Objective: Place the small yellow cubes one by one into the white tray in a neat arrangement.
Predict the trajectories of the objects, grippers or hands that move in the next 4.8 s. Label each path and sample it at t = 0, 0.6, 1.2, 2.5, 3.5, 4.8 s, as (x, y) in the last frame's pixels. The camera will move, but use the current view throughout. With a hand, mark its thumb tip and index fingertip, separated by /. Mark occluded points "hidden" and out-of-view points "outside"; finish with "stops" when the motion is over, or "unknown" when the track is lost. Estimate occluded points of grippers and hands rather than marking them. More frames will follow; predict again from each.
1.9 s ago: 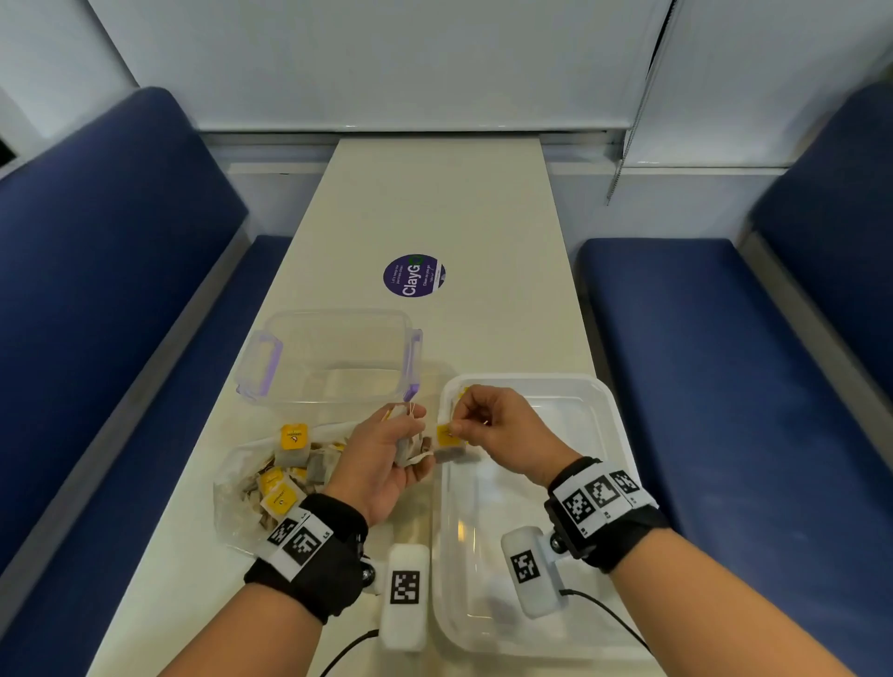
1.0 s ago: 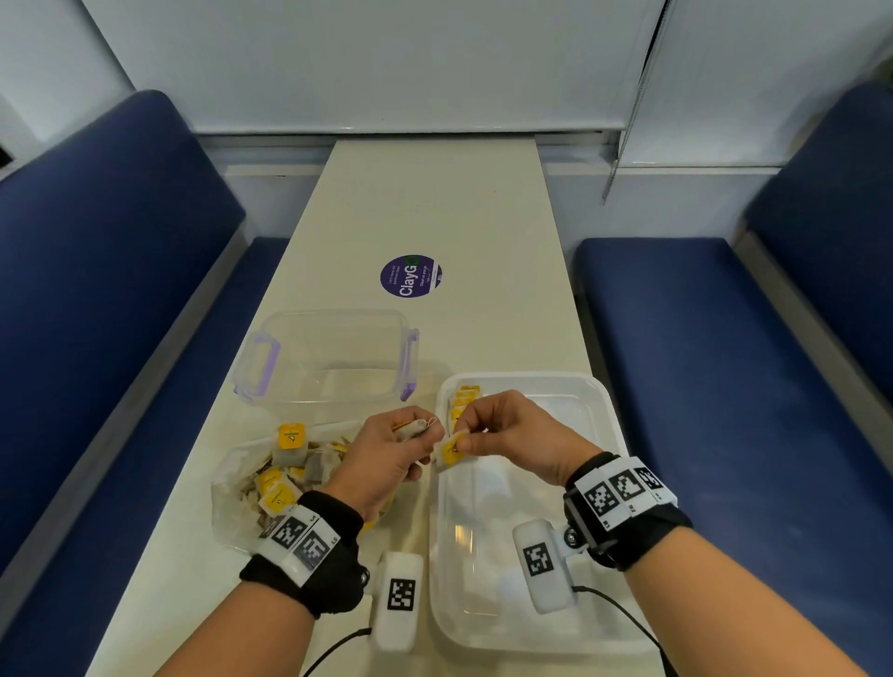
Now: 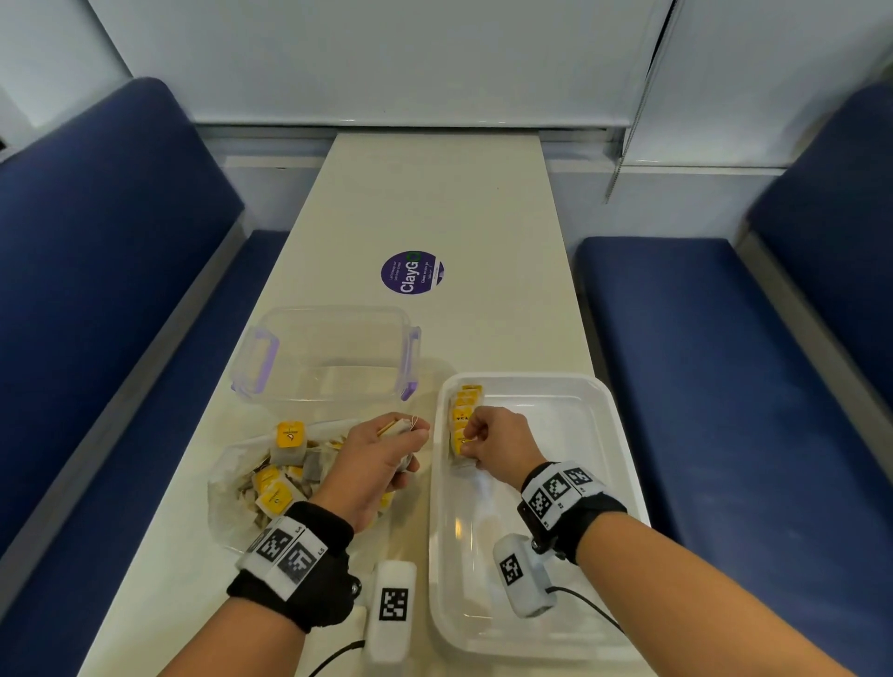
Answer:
small yellow cube: hidden hidden (422, 430) (444, 446) (459, 458) (463, 455)
left hand: (424, 431)/(428, 429) (403, 422)/(424, 412) (410, 400)/(422, 395) (447, 446)/(445, 435) (413, 429)/(421, 412) (425, 434)/(420, 419)
right hand: (471, 448)/(469, 440) (457, 460)/(473, 445) (427, 440)/(433, 429) (448, 440)/(456, 442) (463, 474)/(463, 460) (463, 472)/(465, 445)

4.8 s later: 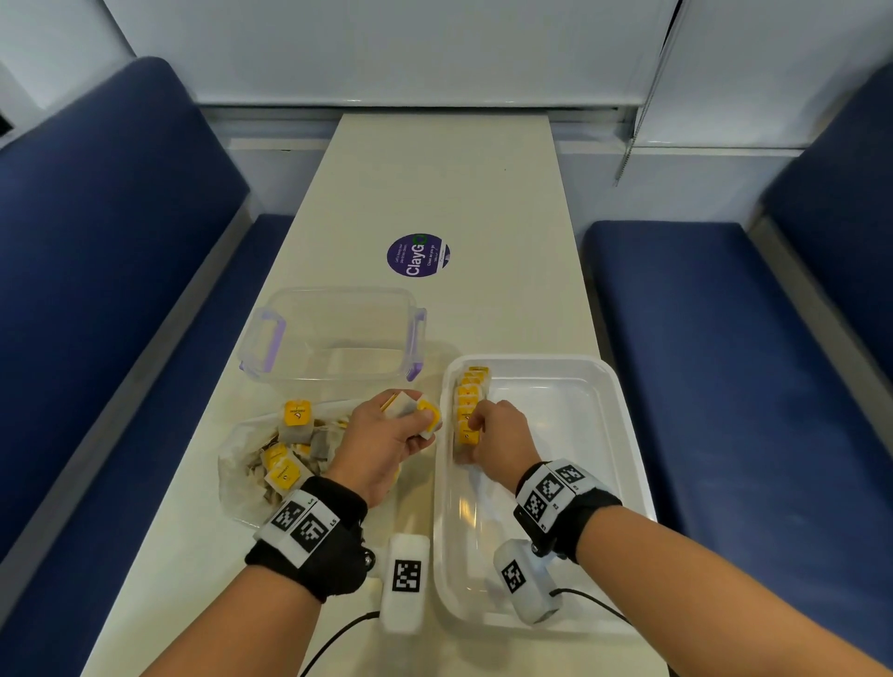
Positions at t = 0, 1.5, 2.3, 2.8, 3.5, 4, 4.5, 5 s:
small yellow cube: (428, 416) (457, 420) (463, 419) (465, 442) (465, 447) stops
small yellow cube: hidden (411, 401) (416, 409) (409, 407) (413, 419) (416, 418) (429, 414) (446, 415)
left hand: (431, 413)/(426, 399) (446, 399)/(442, 397) (451, 403)/(451, 411) (433, 394)/(440, 407) (422, 399)/(439, 405) (418, 403)/(437, 396) (445, 419)/(425, 364) (456, 433)/(445, 417)
right hand: (468, 452)/(470, 425) (454, 420)/(470, 411) (461, 416)/(474, 419) (462, 445)/(480, 450) (467, 457)/(492, 439) (464, 453)/(484, 437) (430, 394)/(442, 406) (447, 408)/(456, 406)

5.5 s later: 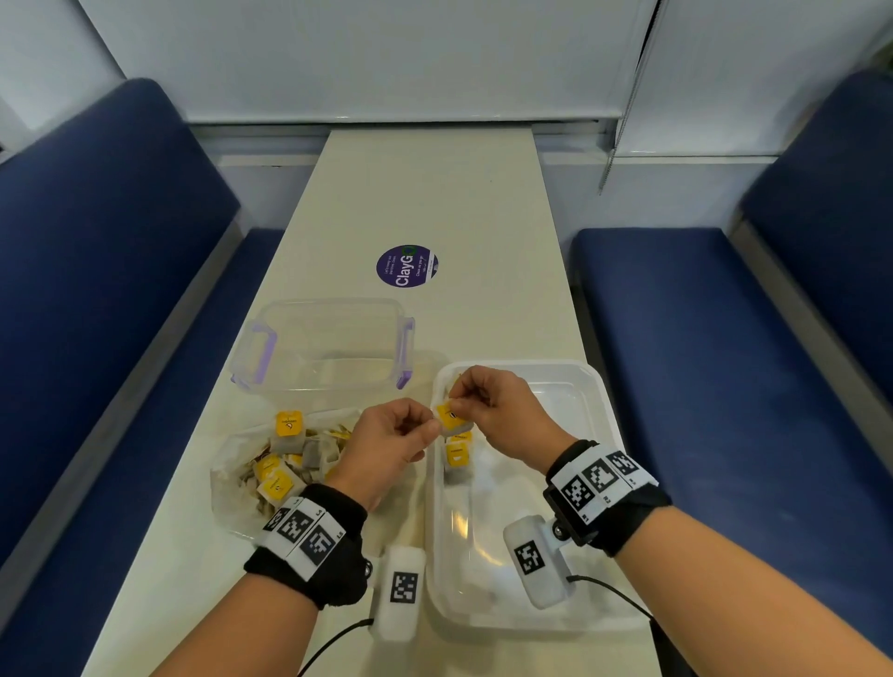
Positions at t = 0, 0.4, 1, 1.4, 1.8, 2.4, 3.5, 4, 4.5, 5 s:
small yellow cube: (452, 417) (450, 446) (453, 414) (461, 457) (458, 473) (456, 468) hidden hidden hidden hidden
handful of yellow cubes: hidden hidden hidden hidden hidden hidden hidden hidden (298, 427) (345, 416)
plastic bag of yellow cubes: (276, 472) (276, 472) (276, 472) (276, 472) (276, 472) (276, 472) (275, 493) (283, 490) (270, 481) (270, 481)
left hand: (436, 423)/(437, 428) (434, 420)/(433, 423) (438, 415)/(441, 413) (444, 462)/(429, 427) (431, 491)/(427, 440) (430, 494)/(429, 443) (249, 479)/(226, 450) (241, 475)/(244, 459) (238, 421)/(224, 393) (334, 368)/(387, 378)
right hand: (451, 403)/(453, 403) (449, 429)/(451, 430) (453, 400)/(465, 397) (473, 459)/(477, 449) (478, 466)/(468, 466) (449, 490)/(467, 471) (298, 509)/(298, 450) (320, 478)/(302, 461) (285, 433)/(275, 424) (330, 409)/(331, 370)

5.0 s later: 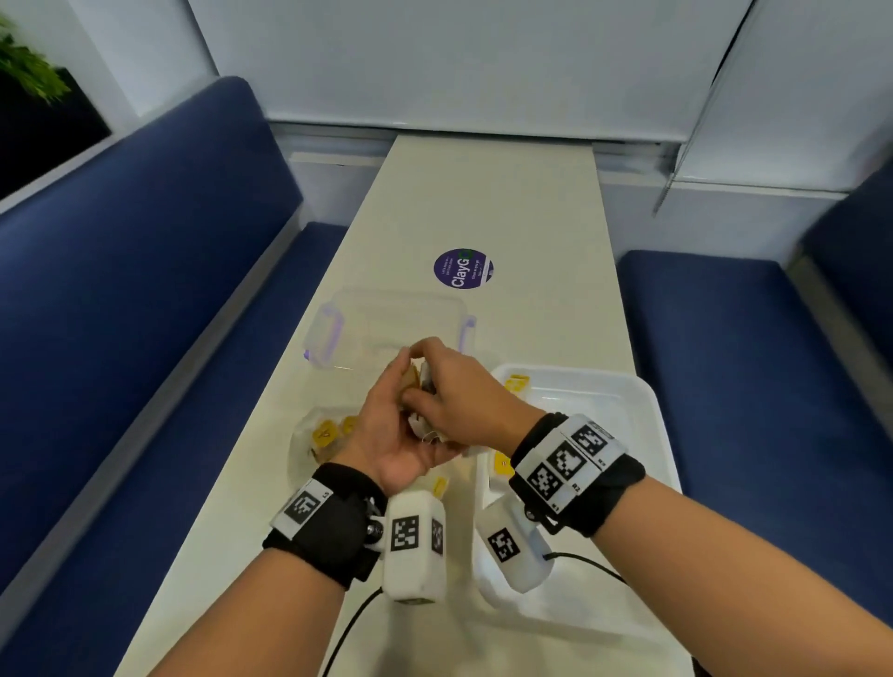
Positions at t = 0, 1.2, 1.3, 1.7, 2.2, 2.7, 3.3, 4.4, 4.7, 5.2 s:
small yellow cube: hidden (533, 432) (530, 426) (532, 415) (540, 406) (521, 461) (510, 476) (538, 469) stops
small yellow cube: hidden (475, 403) (479, 404) (485, 410) (471, 408) (471, 414) (465, 416) (489, 413) (504, 410) (532, 405)
handful of yellow cubes: (417, 398) (460, 397) (463, 398) (469, 407) (457, 412) (460, 418) (454, 421) (469, 419) (468, 433) (461, 433)
left hand: (413, 351)/(459, 367) (472, 358)/(480, 363) (473, 361)/(482, 365) (484, 370)/(499, 377) (473, 377)/(480, 381) (478, 385)/(479, 392) (472, 387)/(473, 394) (480, 376)/(492, 383) (487, 393)/(495, 400) (482, 410)/(475, 402)
right hand: (405, 389)/(407, 354) (504, 455)/(525, 437) (506, 448)/(517, 419) (500, 425)/(505, 413) (510, 415)/(517, 396) (512, 459)/(529, 450) (507, 492)/(511, 477) (478, 426)/(477, 391) (486, 429)/(466, 423) (516, 397)/(535, 397)

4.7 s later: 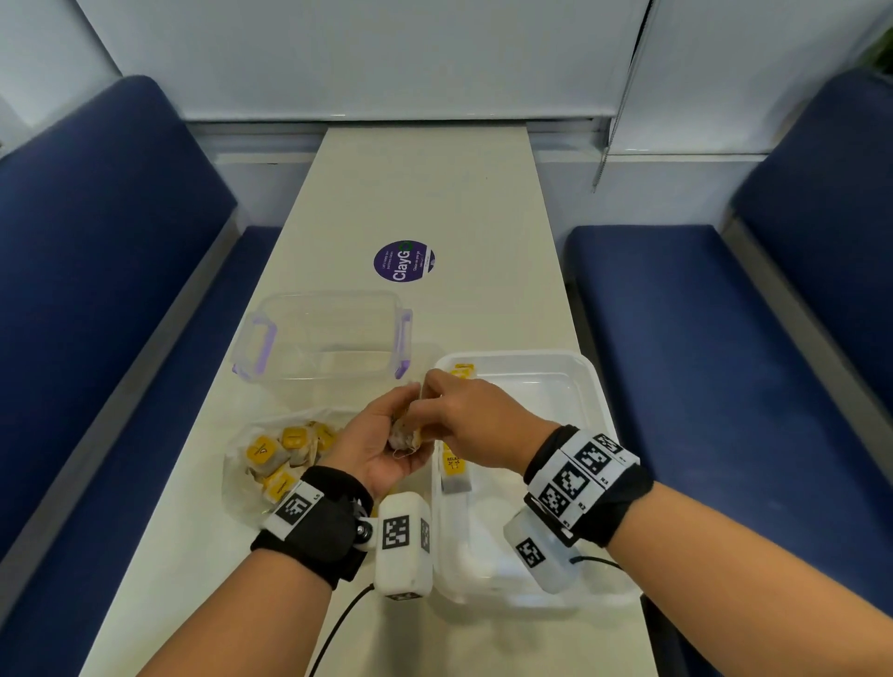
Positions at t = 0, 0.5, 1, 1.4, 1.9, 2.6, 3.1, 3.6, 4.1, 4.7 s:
small yellow cube: (430, 405) (454, 397) (454, 417) (465, 430) (456, 417) (451, 462) (449, 473) stops
handful of yellow cubes: (405, 431) (398, 432) (415, 438) (411, 438) (418, 452) (395, 434) (396, 436) (400, 434) (409, 427) (414, 440)
left hand: (421, 388)/(430, 394) (417, 405)/(410, 399) (456, 417)/(452, 406) (444, 414)/(440, 416) (453, 439)/(454, 437) (427, 408)/(421, 408) (426, 408)/(422, 409) (422, 398)/(420, 398) (428, 393)/(430, 388) (437, 385)/(444, 401)
right hand: (422, 424)/(402, 421) (447, 389)/(463, 387) (445, 397)/(441, 386) (461, 424)/(449, 408) (453, 409)/(464, 405) (463, 480)/(460, 468) (453, 495)/(459, 474) (450, 498)/(463, 480) (429, 396)/(435, 387) (440, 406)/(445, 400)

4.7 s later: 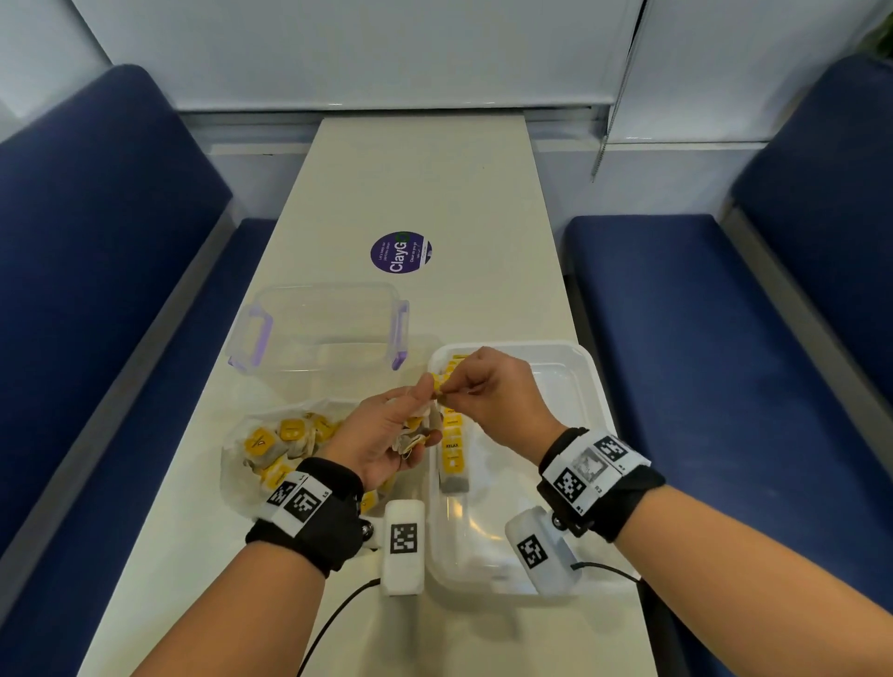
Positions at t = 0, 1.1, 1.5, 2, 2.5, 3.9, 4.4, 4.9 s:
small yellow cube: (440, 384) (455, 394) (451, 392) (457, 436) (447, 476) stops
handful of yellow cubes: (412, 431) (413, 422) (412, 423) (400, 433) (391, 433) (396, 429) (411, 429) (411, 423)
left hand: (433, 375)/(441, 392) (445, 393)/(440, 394) (447, 398)/(439, 397) (431, 397)/(429, 398) (421, 394)/(420, 395) (405, 373)/(418, 379) (425, 368)/(440, 385) (452, 416)/(441, 377)
right hand: (437, 397)/(442, 391) (445, 397)/(447, 388) (448, 408)/(468, 407) (464, 434)/(457, 431) (463, 490)/(453, 483) (442, 446)/(455, 444) (428, 384)/(437, 390) (458, 380)/(454, 390)

